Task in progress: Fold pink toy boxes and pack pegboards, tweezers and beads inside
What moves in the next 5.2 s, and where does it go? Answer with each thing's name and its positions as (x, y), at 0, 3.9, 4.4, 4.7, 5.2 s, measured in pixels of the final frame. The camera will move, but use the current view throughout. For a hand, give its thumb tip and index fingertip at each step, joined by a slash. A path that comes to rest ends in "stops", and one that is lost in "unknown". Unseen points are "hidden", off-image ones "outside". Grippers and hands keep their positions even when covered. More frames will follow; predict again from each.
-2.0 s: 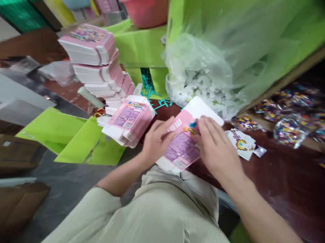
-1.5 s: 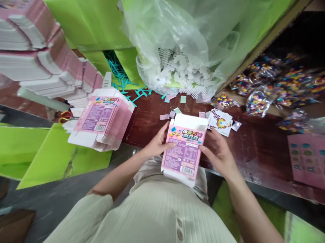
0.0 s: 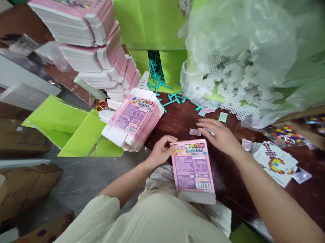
pink toy box: (193, 169) hidden hidden hidden (233, 193)
pixel pattern card: (275, 163) outside outside (324, 189) (282, 188)
right hand: (200, 128)/(195, 123) outside outside outside (301, 188)/(288, 178)

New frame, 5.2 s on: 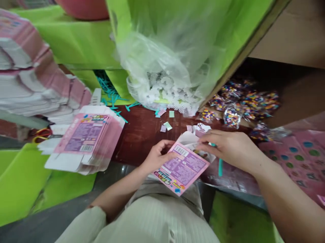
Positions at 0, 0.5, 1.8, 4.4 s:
pink toy box: (182, 165) (172, 158) (171, 147) (188, 179)
left hand: (179, 155)/(176, 145) (165, 149)/(163, 141) (163, 139)/(160, 135) (146, 186)/(161, 167)

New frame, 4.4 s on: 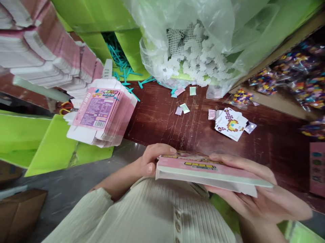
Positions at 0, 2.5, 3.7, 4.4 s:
pink toy box: (96, 110) (114, 108) (180, 153) (174, 146)
left hand: (156, 171)/(173, 153) (85, 115)/(66, 93) (174, 131)/(173, 130) (157, 128)/(156, 128)

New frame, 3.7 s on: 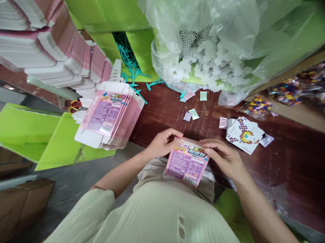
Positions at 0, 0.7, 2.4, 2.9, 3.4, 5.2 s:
pink toy box: (187, 162) (180, 154) (177, 145) (200, 156) (193, 150) (190, 132)
pixel pattern card: (245, 134) (245, 134) (250, 132) (232, 139) (209, 131) hidden
teal plastic tweezers: hidden hidden (275, 125) (259, 126) (230, 123) hidden
left hand: (183, 140)/(181, 138) (165, 134)/(164, 134) (174, 144)/(176, 127) (197, 159)/(189, 134) (189, 153)/(182, 135) (185, 136)/(177, 124)
right hand: (204, 149)/(201, 147) (193, 125)/(187, 121) (260, 124)/(260, 128) (251, 128)/(245, 127) (220, 123)/(225, 122) (289, 99)/(294, 99)

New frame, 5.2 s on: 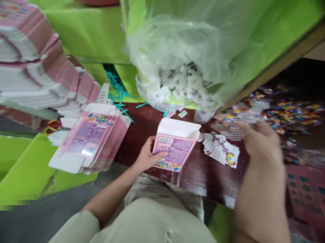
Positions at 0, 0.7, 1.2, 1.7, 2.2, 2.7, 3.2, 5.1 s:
pink toy box: (173, 148) (180, 163) (167, 158) (178, 167) (183, 173) (191, 178) (181, 175) hidden
white plastic pegboard: (243, 123) (183, 143) (182, 145) (186, 156) (189, 167) hidden hidden hidden
left hand: (168, 153)/(161, 142) (170, 169)/(167, 154) (169, 159)/(164, 148) (179, 168)/(175, 153) (175, 183)/(172, 166) (174, 196)/(174, 173) (168, 180)/(155, 148) unknown
right hand: (236, 121)/(240, 119) (182, 140)/(178, 130) (174, 149)/(184, 142) (182, 168)/(189, 163) (191, 170)/(191, 167) (194, 193)/(191, 186) (196, 174)/(206, 152) unknown

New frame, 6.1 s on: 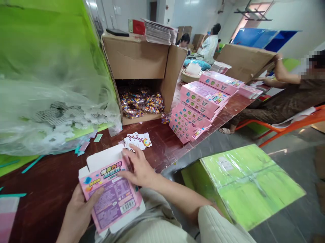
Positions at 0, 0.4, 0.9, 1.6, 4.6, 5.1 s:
pink toy box: (112, 192) (125, 201) (125, 204) (130, 200) (107, 176) (120, 174)
pixel pattern card: (141, 140) (141, 140) (141, 140) (141, 140) (138, 127) hidden
left hand: (106, 186)/(98, 176) (103, 183)/(104, 180) (108, 180)/(107, 180) (104, 190)/(102, 187) (99, 179)/(88, 176) (111, 193)/(99, 183)
right hand: (116, 177)/(118, 156) (130, 177)/(128, 171) (125, 173)/(126, 171) (132, 173)/(125, 169) (143, 129)/(144, 132) unknown

